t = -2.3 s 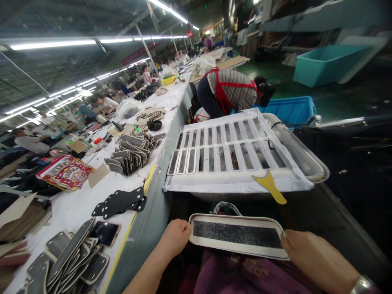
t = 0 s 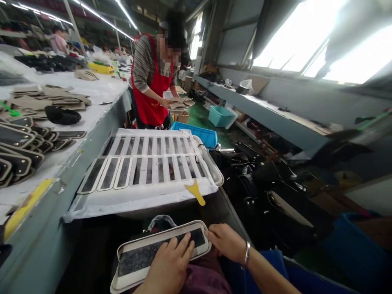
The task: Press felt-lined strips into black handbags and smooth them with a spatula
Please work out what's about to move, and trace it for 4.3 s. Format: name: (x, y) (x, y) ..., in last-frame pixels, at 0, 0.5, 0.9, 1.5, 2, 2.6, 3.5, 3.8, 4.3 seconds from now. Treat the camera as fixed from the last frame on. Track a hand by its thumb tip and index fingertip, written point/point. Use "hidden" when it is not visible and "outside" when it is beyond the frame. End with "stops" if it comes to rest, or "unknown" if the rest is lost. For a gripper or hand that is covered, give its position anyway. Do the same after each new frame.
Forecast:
black handbag with felt-lined strip: (153, 254) (151, 254) (152, 253) (150, 253) (152, 253) (169, 247) (167, 242) (167, 246) (175, 242)
left hand: (191, 271)/(196, 243) (194, 276)/(195, 243) (194, 279)/(195, 243) (193, 271)/(194, 241) (195, 282)/(195, 243) (102, 258)/(101, 263) (119, 253)/(125, 238) (102, 252)/(117, 240) (100, 284)/(109, 270)
right hand: (207, 231)/(211, 244) (207, 230)/(211, 244) (204, 230)/(209, 240) (198, 231)/(207, 238) (202, 229)/(209, 240) (200, 235)/(207, 250) (197, 233)/(206, 244) (200, 230)/(208, 238) (129, 262)/(126, 269)

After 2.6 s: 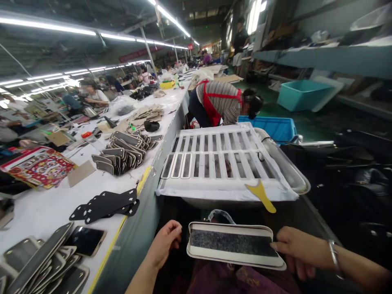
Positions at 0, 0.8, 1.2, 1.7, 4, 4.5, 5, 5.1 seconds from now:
black handbag with felt-lined strip: (232, 243) (231, 237) (231, 240) (240, 239) (246, 252) (256, 261) (263, 256) (263, 257)
left hand: (182, 227)/(181, 231) (191, 228)/(193, 220) (181, 223)/(188, 219) (182, 244)/(186, 239) (247, 236)/(249, 242) (259, 249)/(261, 232) (264, 254)/(256, 228) (265, 254)/(256, 229)
right hand: (270, 246)/(283, 267) (266, 243)/(281, 260) (271, 240)/(284, 254) (200, 238)/(198, 243) (267, 236)/(269, 243) (275, 254)/(260, 236) (265, 233)/(266, 236) (262, 236)/(263, 235)

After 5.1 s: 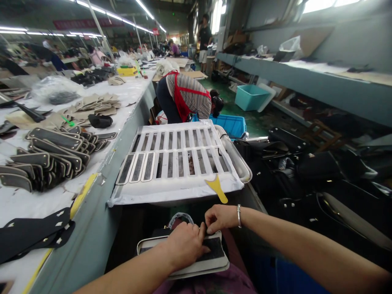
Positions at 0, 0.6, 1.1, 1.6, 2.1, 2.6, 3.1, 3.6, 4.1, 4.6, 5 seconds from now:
black handbag with felt-lined strip: (208, 253) (184, 249) (175, 248) (165, 251) (168, 248) (178, 245) (174, 241) (176, 241) (170, 245) (170, 248) (168, 245)
left hand: (210, 250)/(205, 225) (165, 247)/(183, 232) (156, 243)/(166, 240) (142, 245)/(154, 237) (117, 247)/(127, 231) (189, 277)/(196, 265) (195, 262)/(198, 272) (197, 264)/(199, 272) (198, 259)/(200, 265) (200, 261)/(200, 267) (198, 257)/(198, 263)
right hand: (208, 233)/(210, 230) (193, 231)/(187, 231) (171, 232)/(169, 239) (153, 234)/(159, 243) (160, 228)/(159, 229) (222, 265)/(216, 255) (222, 260)/(218, 263) (224, 266)/(219, 266) (222, 257)/(219, 244) (224, 261)/(222, 267) (222, 258)/(221, 263)

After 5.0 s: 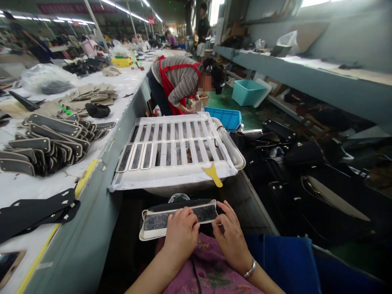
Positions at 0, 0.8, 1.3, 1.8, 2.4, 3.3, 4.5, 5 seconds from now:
black handbag with felt-lined strip: (170, 214) (190, 218) (182, 217) (179, 216) (179, 214) (173, 214) (189, 214) (192, 215)
left hand: (196, 223)/(197, 227) (185, 228)/(188, 226) (177, 228)/(177, 234) (168, 237)/(170, 229) (162, 228)/(163, 232) (140, 231)/(142, 233) (178, 229)/(174, 207) (188, 231)/(184, 203)
right hand: (218, 223)/(216, 227) (206, 251)/(200, 232) (200, 246)/(190, 230) (187, 242)/(180, 228) (181, 242)/(171, 228) (166, 239)/(156, 227) (228, 204)/(224, 191) (214, 183)/(216, 176)

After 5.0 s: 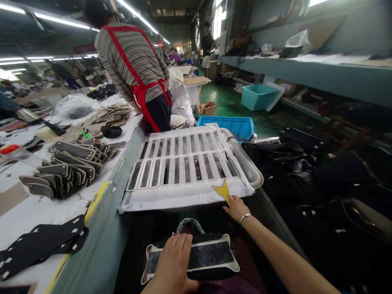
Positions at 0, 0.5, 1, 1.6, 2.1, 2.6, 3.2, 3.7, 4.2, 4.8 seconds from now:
black handbag with felt-lined strip: (199, 256) (197, 259) (213, 265) (202, 255) (200, 257) (199, 261) (200, 260) (203, 264) (203, 261) (179, 267)
yellow plastic spatula: (224, 192) (235, 208) (256, 236) (258, 254) (233, 250) (235, 257) (235, 266) (243, 283) (265, 259) outside
left hand: (195, 279)/(190, 238) (194, 288)/(191, 244) outside/(215, 236) (223, 219)/(236, 251) (216, 211)/(234, 248) (220, 227)/(218, 249) (222, 239)/(223, 249) (230, 244)/(236, 250) (231, 239)/(235, 248) (230, 285)/(226, 236)

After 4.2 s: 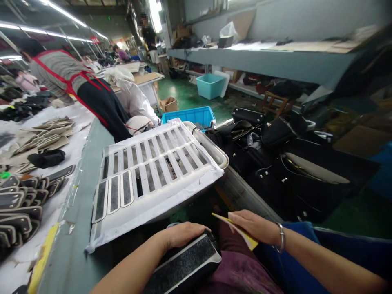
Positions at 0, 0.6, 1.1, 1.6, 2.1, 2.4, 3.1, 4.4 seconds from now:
black handbag with felt-lined strip: (185, 263) (162, 283) (165, 281) (157, 280) (155, 280) (155, 284) stops
yellow plastic spatula: (239, 230) (253, 271) (237, 262) (228, 265) (219, 267) (218, 269) (233, 232) (235, 220)
left hand: (206, 228)/(213, 234) (215, 271)/(203, 226) (206, 263)/(209, 222) (199, 259)/(210, 231) (205, 285)/(205, 228) (202, 277)/(204, 228) (211, 281)/(195, 233) (211, 273)/(195, 233)
right hand: (227, 216)/(235, 233) (247, 264)/(240, 260) (230, 264)/(232, 258) unknown

